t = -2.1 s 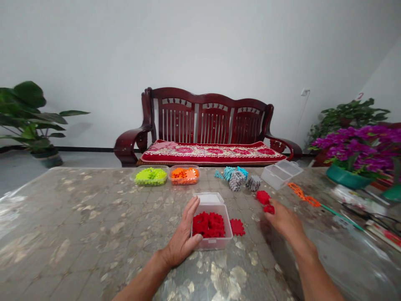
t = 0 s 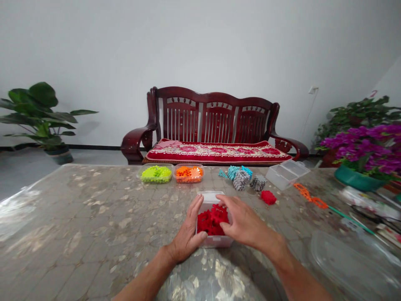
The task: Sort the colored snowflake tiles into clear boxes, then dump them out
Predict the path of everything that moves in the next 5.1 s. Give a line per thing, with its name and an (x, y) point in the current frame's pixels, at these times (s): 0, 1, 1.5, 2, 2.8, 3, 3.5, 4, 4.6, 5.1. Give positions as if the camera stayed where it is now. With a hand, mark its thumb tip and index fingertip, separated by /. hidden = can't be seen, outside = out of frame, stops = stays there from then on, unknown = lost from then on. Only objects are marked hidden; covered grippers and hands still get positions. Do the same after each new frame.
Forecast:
red snowflake tile: (268, 197) (268, 195) (252, 202) (265, 205) (256, 203) (259, 204) (246, 213) (240, 207) (220, 219) hidden
right hand: (224, 220)/(215, 197) (263, 193)/(268, 185) (252, 206)/(252, 194) (259, 207)/(262, 195) (252, 205)/(254, 195) (255, 207)/(257, 195) (247, 220)/(244, 202) (240, 215)/(236, 198) (229, 231)/(218, 229) (263, 214)/(259, 201)

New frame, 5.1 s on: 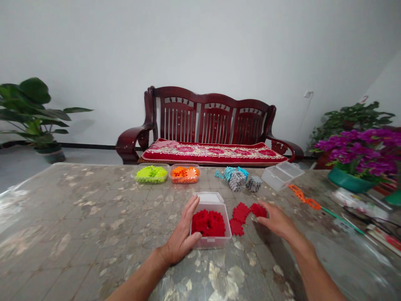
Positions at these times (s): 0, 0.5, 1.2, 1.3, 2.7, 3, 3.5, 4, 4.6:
red snowflake tile: (258, 210) (256, 208) (214, 221) (215, 222) hidden hidden hidden hidden hidden
red snowflake tile: (241, 212) (241, 212) (241, 212) (241, 212) (241, 212) (239, 219) (228, 223) (202, 222) hidden
left hand: (201, 232)/(199, 200) (200, 232)/(199, 200) (201, 233)/(200, 201) (201, 232)/(200, 200) (202, 240)/(199, 200) (209, 240)/(198, 200) stops
right hand: (258, 215)/(255, 202) (257, 214)/(254, 199) (221, 224)/(210, 222) (219, 223)/(209, 222) (257, 216)/(253, 206) (243, 227)/(241, 210) (228, 228)/(220, 209) (207, 230)/(198, 235) (233, 212)/(225, 209)

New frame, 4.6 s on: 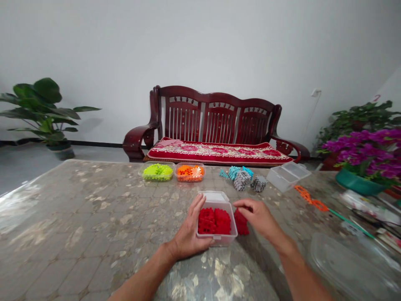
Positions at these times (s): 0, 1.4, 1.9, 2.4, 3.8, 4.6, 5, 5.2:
red snowflake tile: (241, 217) (239, 215) (243, 210) (210, 214) hidden hidden hidden hidden
right hand: (238, 212)/(230, 209) (244, 224)/(236, 205) (247, 217)/(240, 195) (211, 220)/(204, 199) (250, 211)/(248, 198) (251, 208)/(247, 198) (248, 213)/(247, 199) (250, 213)/(247, 202)

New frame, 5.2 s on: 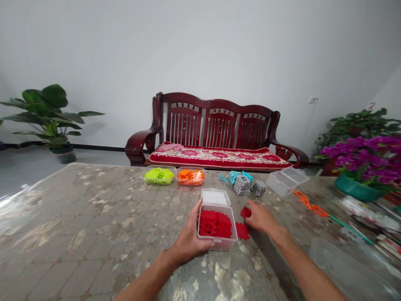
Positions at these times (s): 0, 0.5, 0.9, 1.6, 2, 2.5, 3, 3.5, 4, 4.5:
clear lidded box of red tiles: (217, 225) (216, 225) (215, 224) (217, 225) (216, 225) (216, 224) (216, 224) (215, 223) (213, 216) (212, 212)
red snowflake tile: (242, 231) (242, 231) (242, 231) (242, 231) (242, 231) (238, 216) (224, 224) hidden hidden hidden
red snowflake tile: (246, 212) (219, 222) (214, 223) hidden hidden hidden hidden hidden hidden hidden
left hand: (217, 245)/(201, 199) (217, 244)/(201, 200) (217, 244)/(201, 201) (217, 245)/(201, 200) (217, 243)/(202, 200) (217, 242)/(202, 200) (217, 242)/(202, 200) (211, 239)/(199, 196) (205, 226)/(200, 202) (200, 221)/(203, 218)
right hand: (250, 217)/(247, 206) (221, 231)/(212, 212) (215, 229)/(206, 227) (245, 218)/(239, 212) (249, 240)/(239, 223) (244, 225)/(239, 202) (229, 230)/(221, 224) (235, 211)/(233, 202) (230, 222)/(226, 205) (233, 215)/(229, 209)

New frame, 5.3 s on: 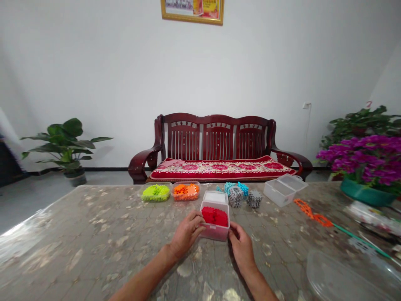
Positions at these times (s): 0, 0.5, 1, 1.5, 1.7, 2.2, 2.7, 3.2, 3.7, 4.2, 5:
clear lidded box of red tiles: (215, 218) (214, 208) (213, 206) (213, 205) (213, 205) (212, 203) (210, 198) (209, 194) (209, 189) stops
left hand: (204, 226)/(206, 228) (206, 214)/(208, 216) (182, 197)/(184, 194) (180, 196)/(182, 196) (178, 198)/(180, 198) (176, 203)/(177, 204) (201, 210)/(204, 200) (204, 199)/(205, 200) (202, 194)/(205, 192) (207, 230)/(213, 224) (208, 243)/(213, 227)
right hand: (228, 228)/(225, 222) (227, 230)/(226, 221) (227, 233)/(228, 219) (221, 221)/(223, 212) (222, 220)/(222, 214) (221, 216)/(222, 214) (220, 212)/(221, 213) (222, 212)/(221, 208) (224, 213)/(220, 212) (226, 220)/(221, 217) (281, 197)/(278, 190)

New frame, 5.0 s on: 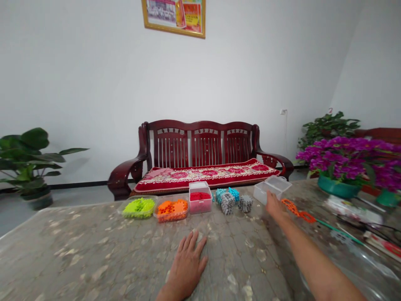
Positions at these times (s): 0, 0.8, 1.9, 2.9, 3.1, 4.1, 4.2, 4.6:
empty clear lidded box: (271, 191) (199, 236) (192, 252) (192, 251) (192, 250) (192, 250) (194, 251) (198, 255)
gray snowflake tile cube: (227, 203) (227, 203) (227, 203) (227, 203) (227, 203) (231, 216) (233, 224) (239, 243)
gray snowflake tile: hidden hidden (229, 197) (185, 271) stops
left hand: (202, 258)/(207, 239) (165, 234)/(171, 222) (173, 235)/(170, 223) (173, 234)/(171, 222) (173, 233)/(172, 221) (174, 234)/(173, 221) (177, 236)/(174, 222) (181, 239)/(177, 222)
right hand: (270, 199)/(267, 193) (219, 252)/(212, 257) (227, 200)/(230, 191) (223, 221)/(223, 213) (229, 218)/(237, 207) (230, 225)/(238, 210) (232, 234)/(239, 216) (243, 256)/(247, 226)

